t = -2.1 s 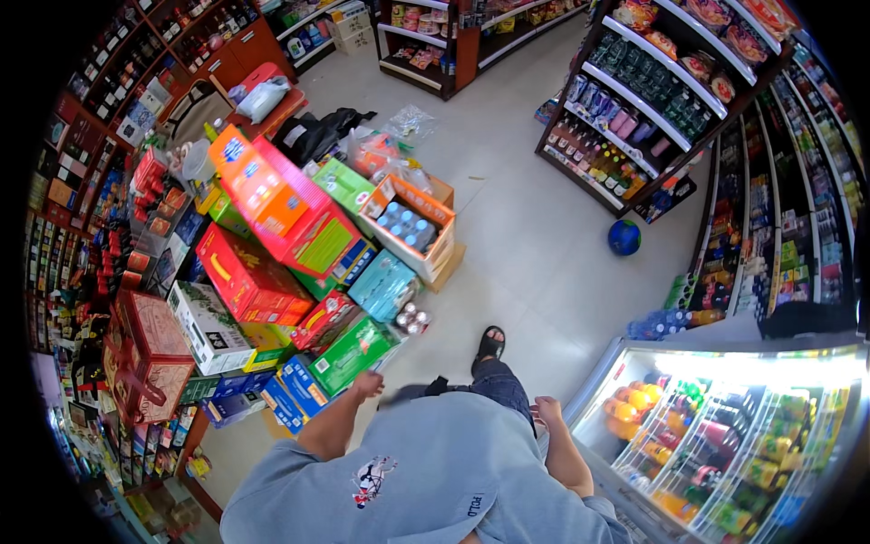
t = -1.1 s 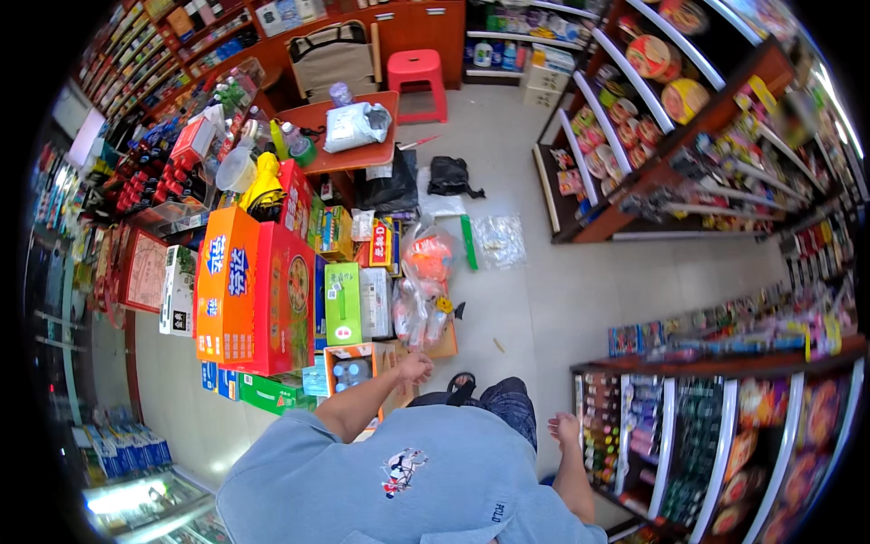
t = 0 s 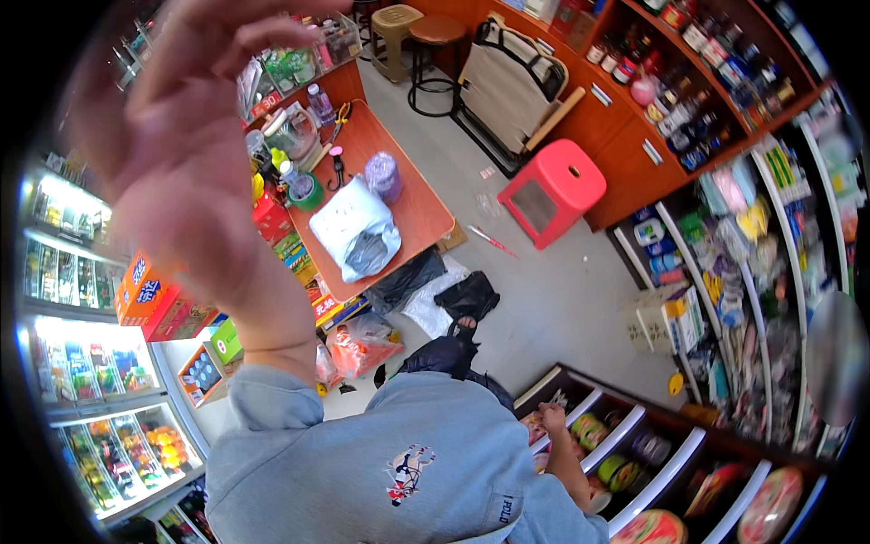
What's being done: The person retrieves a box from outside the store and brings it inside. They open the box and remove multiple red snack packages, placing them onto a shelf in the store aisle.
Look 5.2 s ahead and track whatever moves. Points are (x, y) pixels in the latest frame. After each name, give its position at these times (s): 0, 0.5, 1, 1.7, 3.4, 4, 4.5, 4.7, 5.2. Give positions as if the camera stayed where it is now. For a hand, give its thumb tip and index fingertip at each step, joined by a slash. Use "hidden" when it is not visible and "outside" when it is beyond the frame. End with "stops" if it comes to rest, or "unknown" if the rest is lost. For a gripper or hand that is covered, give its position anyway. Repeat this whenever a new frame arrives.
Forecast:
right hand: (541, 403)/(538, 405) (589, 269)/(587, 272) (556, 164)/(554, 169) (403, 57)/(405, 63) (370, 38)/(371, 46) stops

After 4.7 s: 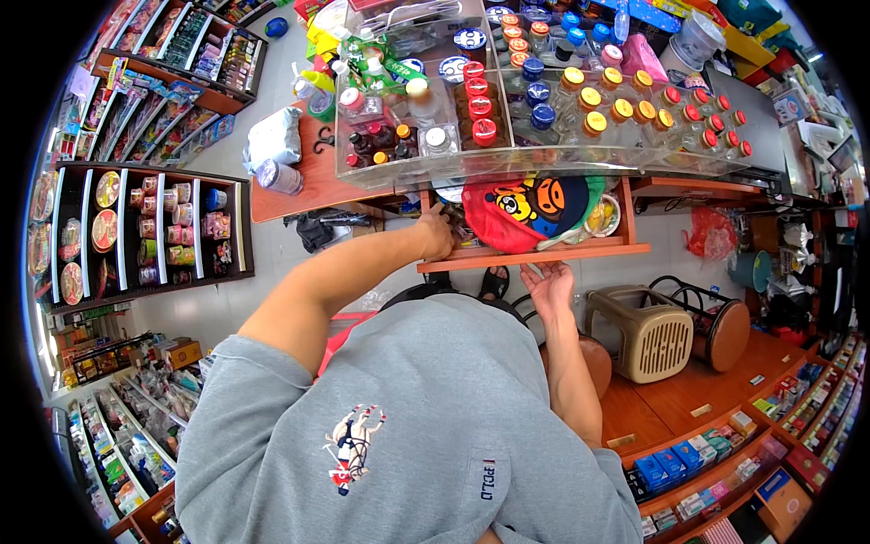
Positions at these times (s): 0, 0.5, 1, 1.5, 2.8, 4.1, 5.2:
wooden drawer: (531, 231) (534, 233) (524, 226) (407, 219) hidden hidden hidden
small light-blue box cutter: hidden hidden (406, 250) (341, 295) (164, 247) (221, 44) outside
left hand: (438, 249)/(445, 243) (433, 251)/(436, 246) (412, 252)/(409, 250) (342, 295)/(342, 292) (162, 251)/(162, 242) (213, 71)/(218, 72) outside
right hand: (557, 261)/(543, 255) (558, 262)/(542, 257) (542, 254)/(530, 255) (390, 270)/(389, 278) (163, 239)/(167, 250) (220, 42)/(218, 48) outside

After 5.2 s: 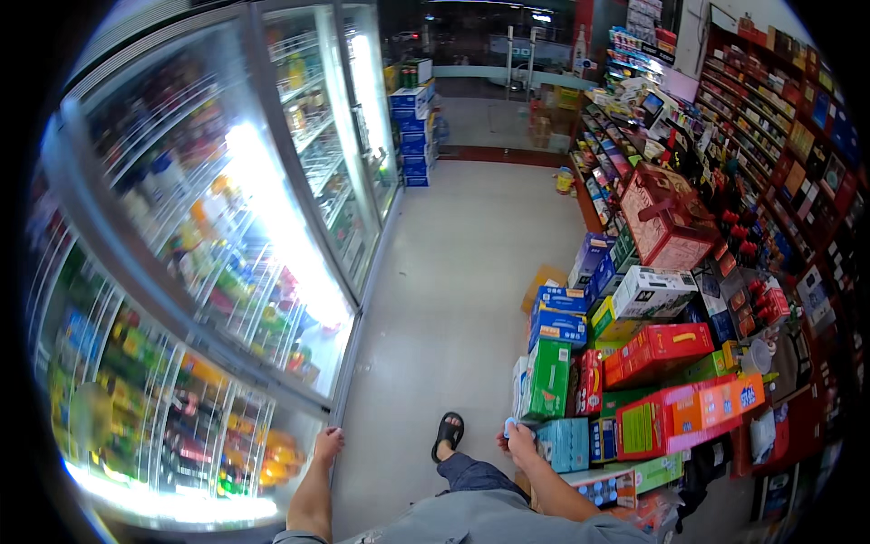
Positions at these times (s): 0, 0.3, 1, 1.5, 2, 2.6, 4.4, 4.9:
small light-blue box cutter: (510, 427) (495, 333) (524, 251) (505, 104) (497, 93) (507, 88) hidden hidden
left hand: (340, 432)/(341, 434) (374, 399)/(372, 402) (419, 205)/(419, 209) (442, 168)/(441, 172) (498, 74)/(496, 74) (511, 58)/(508, 56) unknown
right hand: (508, 421)/(501, 428) (494, 327)/(487, 334) (521, 247)/(517, 252) (504, 103)/(501, 107) (497, 91)/(495, 94) (506, 87)/(505, 89) (546, 133)/(544, 138) (545, 136)/(543, 139)

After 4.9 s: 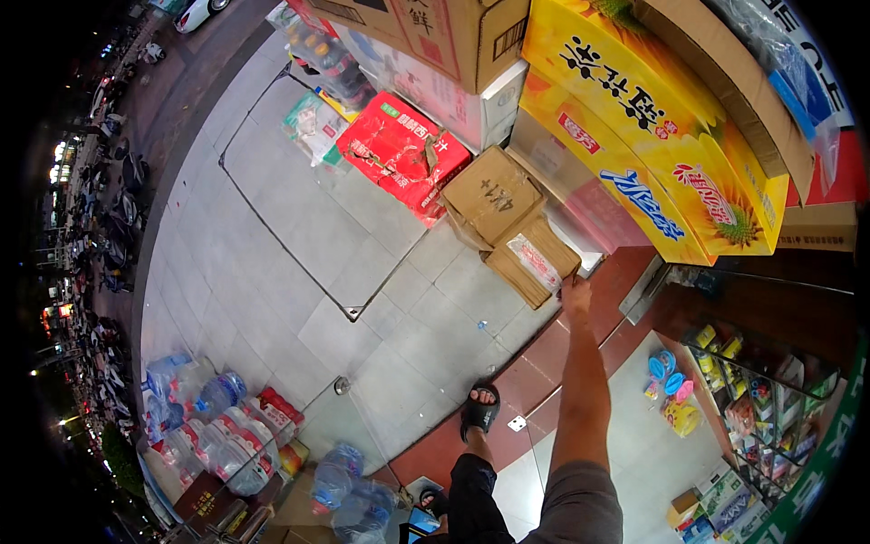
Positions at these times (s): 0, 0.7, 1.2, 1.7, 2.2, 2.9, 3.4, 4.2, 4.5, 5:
taped brown cardboard box: (533, 262) (466, 354) outside outside outside outside outside outside outside outside
right hand: (568, 275)/(563, 284) (489, 368)/(501, 373) outside outside outside outside outside outside outside outside

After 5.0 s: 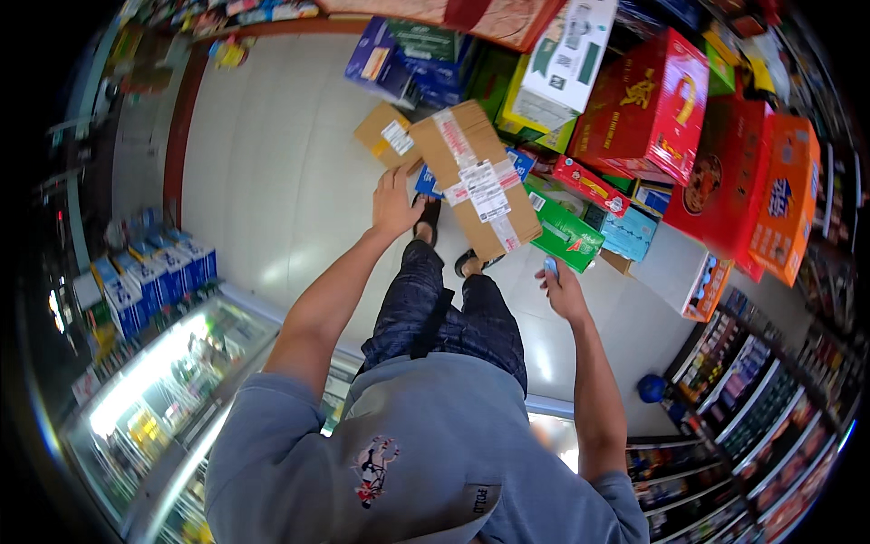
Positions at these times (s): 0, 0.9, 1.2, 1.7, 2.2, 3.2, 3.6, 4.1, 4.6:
small light-blue box cutter: (551, 268) (538, 205) (518, 188) (455, 134) hidden hidden hidden (519, 268) (521, 256)
left hand: (420, 202)/(408, 166) (452, 138)/(412, 123) (455, 136)/(432, 119) (445, 133)/(442, 123) (443, 132)/(443, 120) (441, 130)/(439, 119) (460, 161)/(461, 145) (475, 236)/(481, 234) (476, 239)/(475, 227)
right hand: (546, 270)/(543, 264) (534, 206)/(533, 214) (515, 188)/(517, 192) (453, 129)/(465, 131) (468, 154)/(480, 153) (512, 241)/(518, 238) (533, 295)/(543, 296) (517, 269)/(521, 272) (520, 255)/(520, 258)

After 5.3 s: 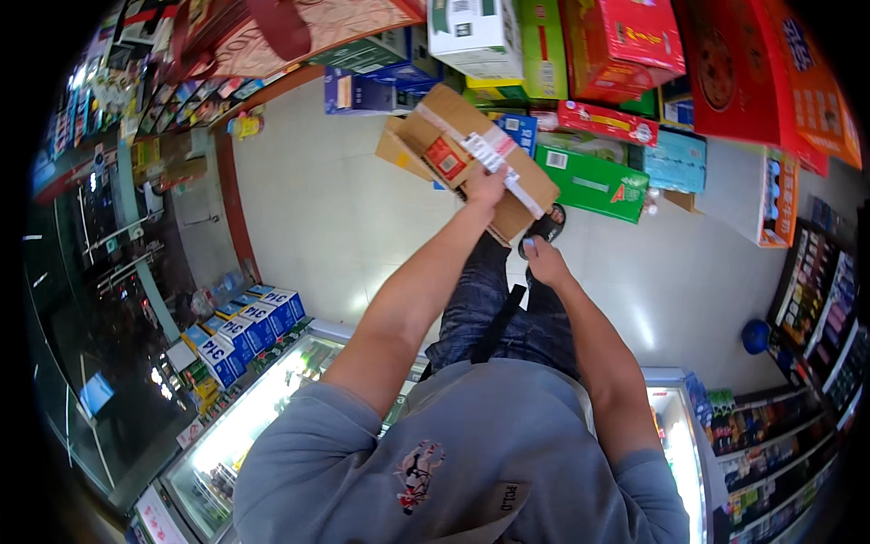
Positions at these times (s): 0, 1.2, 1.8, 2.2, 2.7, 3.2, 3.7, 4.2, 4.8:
small light-blue box cutter: (527, 245) (603, 265) (616, 262) (604, 248) (594, 229) (572, 215) (576, 222) (575, 222) (532, 207)
taped brown cardboard box: (469, 163) (476, 163) (453, 177) (449, 181) (475, 176) (479, 175) (480, 173) (479, 174) (473, 180)
left hand: (503, 167)/(502, 167) (517, 171)/(503, 161) (486, 171)/(478, 173) (468, 230)/(470, 221) (463, 186)/(465, 165) (425, 182)/(429, 146) (444, 173)/(424, 147) (445, 165)/(427, 153) (476, 194)/(466, 173)
right hand: (528, 239)/(531, 240) (599, 266)/(603, 276) (611, 260)/(615, 269) (601, 247)/(604, 258) (592, 230)/(592, 241) (568, 215)/(570, 225) (573, 223)/(576, 234) (571, 224)/(575, 234) (531, 212)/(535, 202)

